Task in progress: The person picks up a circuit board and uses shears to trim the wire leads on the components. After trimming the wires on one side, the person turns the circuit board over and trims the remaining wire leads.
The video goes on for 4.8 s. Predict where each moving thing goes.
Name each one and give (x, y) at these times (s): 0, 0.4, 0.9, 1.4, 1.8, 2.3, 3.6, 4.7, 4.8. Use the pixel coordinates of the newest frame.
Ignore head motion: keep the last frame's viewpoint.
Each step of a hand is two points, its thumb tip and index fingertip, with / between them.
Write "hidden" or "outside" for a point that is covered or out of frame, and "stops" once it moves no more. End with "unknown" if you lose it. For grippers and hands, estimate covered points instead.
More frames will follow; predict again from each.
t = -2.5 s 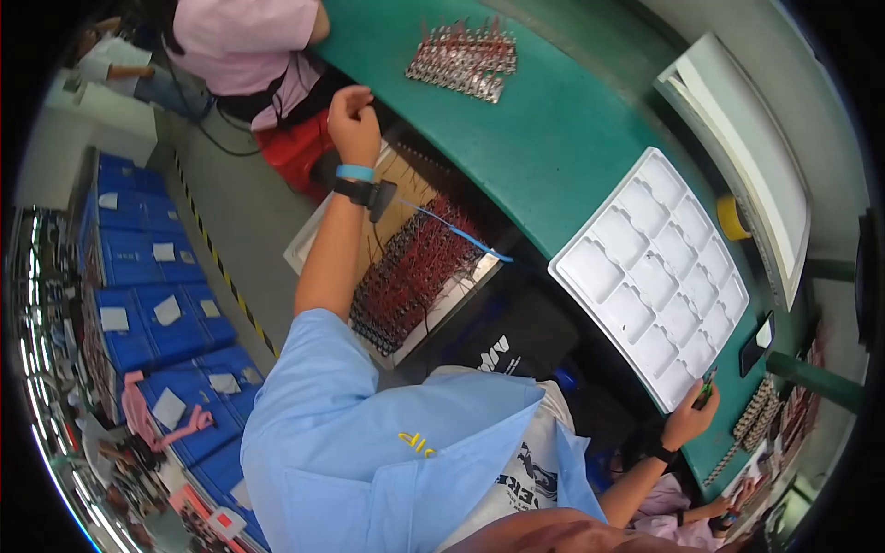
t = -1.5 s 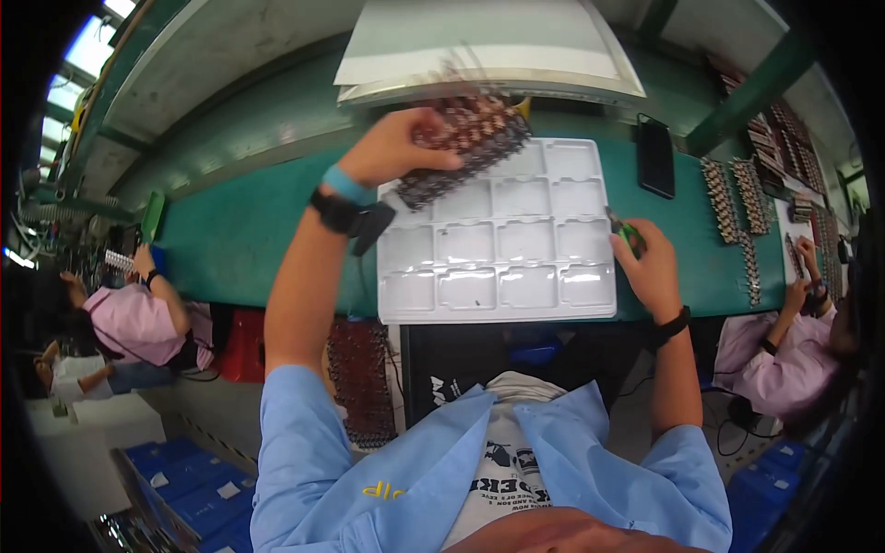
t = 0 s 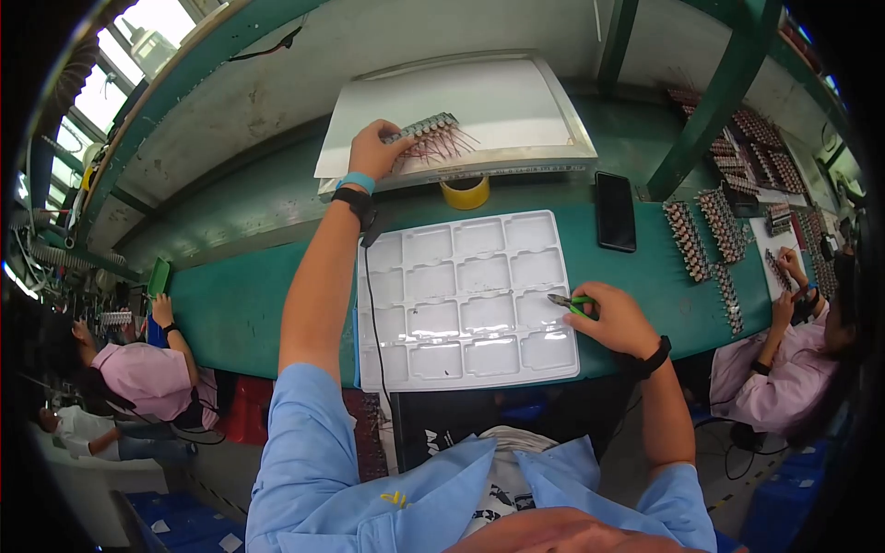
circuit board strip with red wires: (422, 129) (433, 166) (492, 264) (459, 251) (492, 325) (441, 275) (411, 261) stops
green-handled shears: (574, 304) (573, 250) (549, 224) (508, 269) (526, 238) (522, 239) (508, 264) (510, 255) (509, 255)
left hand: (411, 142)/(393, 129) (404, 162)/(443, 164) (462, 251)/(431, 192) (453, 258)/(462, 236) (453, 287)/(486, 290) (442, 259)/(474, 241) (457, 272)/(446, 224) (465, 267)/(445, 225) (464, 267)/(445, 226)
right hand: (571, 321)/(581, 304) (559, 265)/(563, 247) (525, 262)/(531, 237) (487, 287)/(490, 257) (515, 261)/(518, 247) (507, 265)/(510, 248) (523, 275)/(511, 249) (527, 259)/(511, 234) (527, 260)/(510, 234)

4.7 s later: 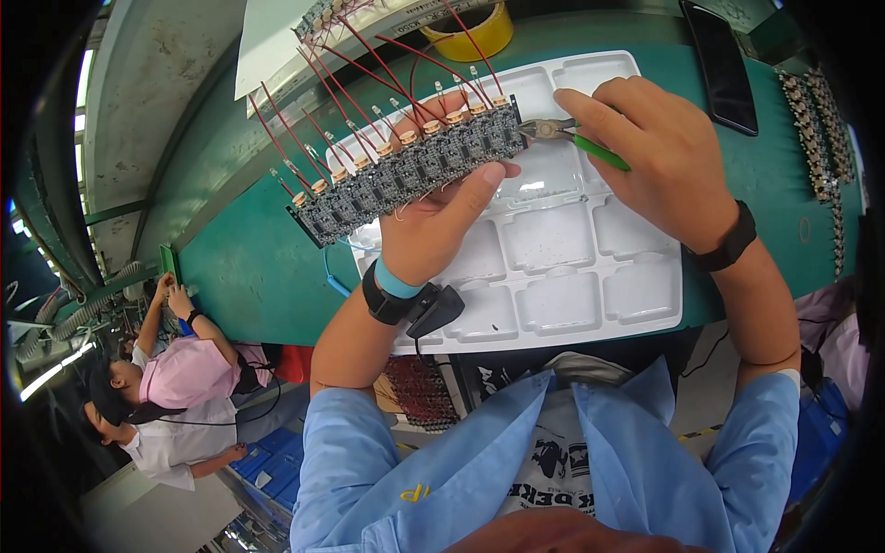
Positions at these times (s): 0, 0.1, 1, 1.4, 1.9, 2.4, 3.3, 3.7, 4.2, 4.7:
circuit board strip with red wires: (409, 169) (410, 168) (415, 173) (414, 172) (412, 178) (414, 183) (405, 174) (406, 177) (407, 188) (414, 181)
left hand: (494, 169)/(444, 100) (493, 169)/(444, 100) (501, 175)/(462, 107) (498, 173)/(455, 112) (496, 171)/(459, 115) (493, 171)/(465, 123) (479, 179)/(456, 98) (481, 183)/(458, 103) (486, 180)/(463, 111) (499, 185)/(457, 95)
right hand: (598, 138)/(568, 102) (598, 141)/(567, 101) (598, 151)/(563, 101) (596, 152)/(561, 103) (597, 155)/(560, 108) (595, 162)/(560, 111) (597, 155)/(563, 118) stops

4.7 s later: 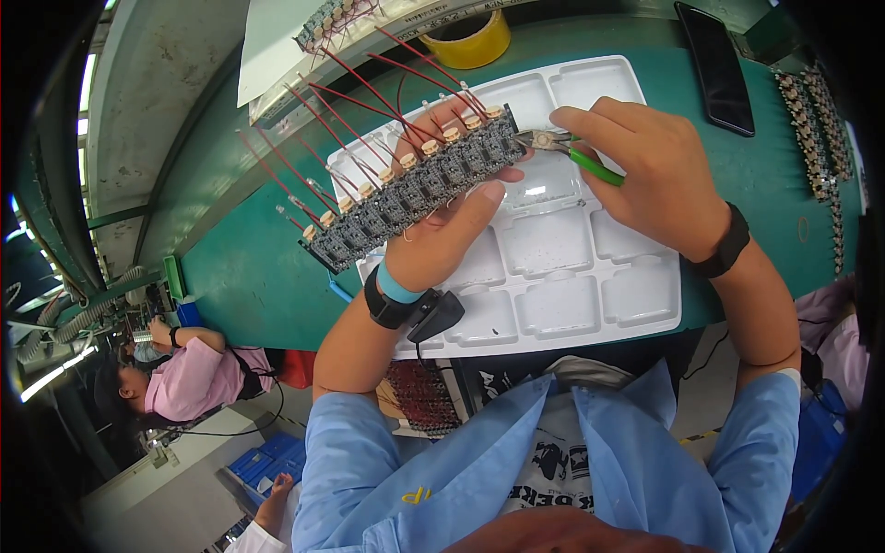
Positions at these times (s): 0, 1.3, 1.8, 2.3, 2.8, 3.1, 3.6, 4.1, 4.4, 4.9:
green-handled shears: hidden (561, 159) (567, 145) (567, 140) (568, 143) stops
left hand: (498, 190)/(456, 103) (482, 190)/(449, 94) (498, 181)/(442, 91) (493, 182)/(441, 94) (498, 185)/(452, 99) stops

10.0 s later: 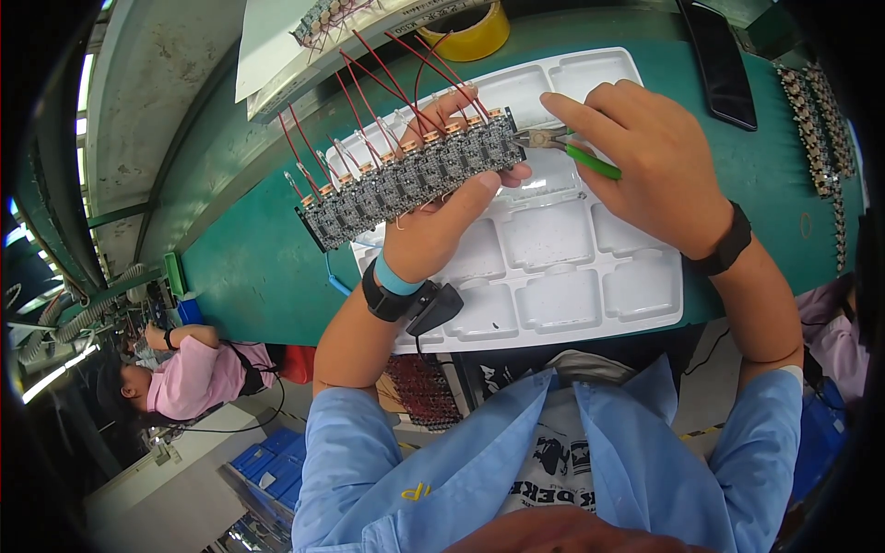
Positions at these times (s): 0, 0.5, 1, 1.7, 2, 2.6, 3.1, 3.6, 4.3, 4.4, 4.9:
circuit board strip with red wires: (412, 177) (391, 165) (388, 171) (413, 150) (411, 140) (412, 136) (413, 135) (413, 135) (415, 135) (422, 135) (431, 135)
green-handled shears: (563, 142) (561, 148) (561, 145) (565, 145) (559, 156) (556, 160) (556, 161) (555, 158) (557, 162) (557, 153) (555, 155)
left hand: (490, 177)/(463, 94) (456, 175)/(428, 88) (465, 176)/(428, 91) (487, 188)/(452, 90) (486, 187)/(444, 86) (488, 187)/(453, 88) (483, 186)/(453, 88) (481, 185)/(452, 88) (487, 182)/(456, 89) (490, 183)/(459, 91) (505, 189)/(472, 95)
right hand: (593, 153)/(552, 102) (598, 149)/(548, 105) (598, 147)/(553, 106) (601, 149)/(556, 110) (599, 151)/(549, 117) (599, 162)/(546, 121) (595, 164)/(548, 123) (594, 156)/(547, 118) (595, 164)/(556, 128) (593, 158)/(552, 121) (591, 157)/(546, 118)

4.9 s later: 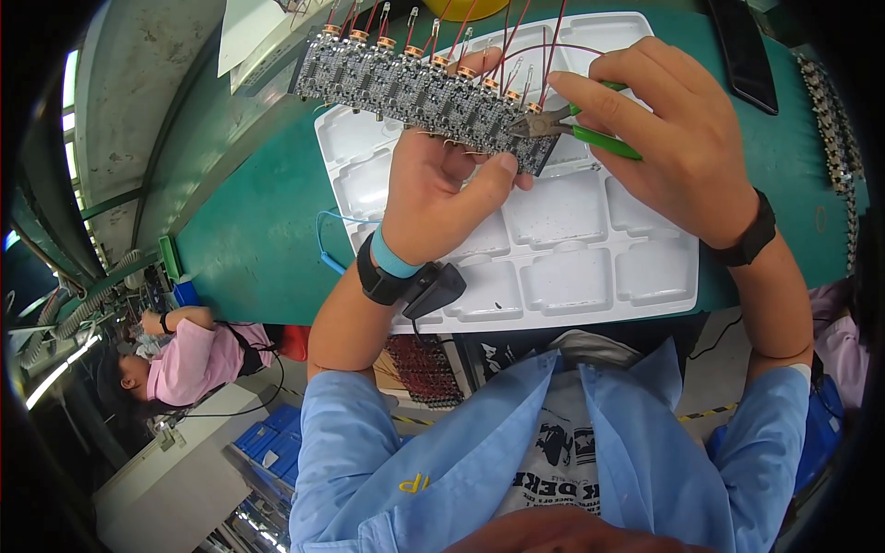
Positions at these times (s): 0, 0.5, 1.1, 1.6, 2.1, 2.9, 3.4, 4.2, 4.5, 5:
circuit board strip with red wires: (429, 101) (436, 101) (434, 99) (438, 100) (438, 101) (443, 99) (454, 100) (461, 101) stops
left hand: (512, 161)/(475, 58) (508, 166)/(483, 60) (506, 167)/(487, 60) (505, 168)/(486, 62) (510, 165)/(478, 61) (508, 170)/(492, 65) (520, 179)/(510, 72) (522, 182)/(523, 82) stops
right hand: (607, 129)/(560, 83) (610, 136)/(559, 89) (616, 146)/(566, 97) (608, 132)/(559, 87) (608, 134)/(559, 88) (614, 149)/(568, 106) (608, 138)/(559, 88) stops

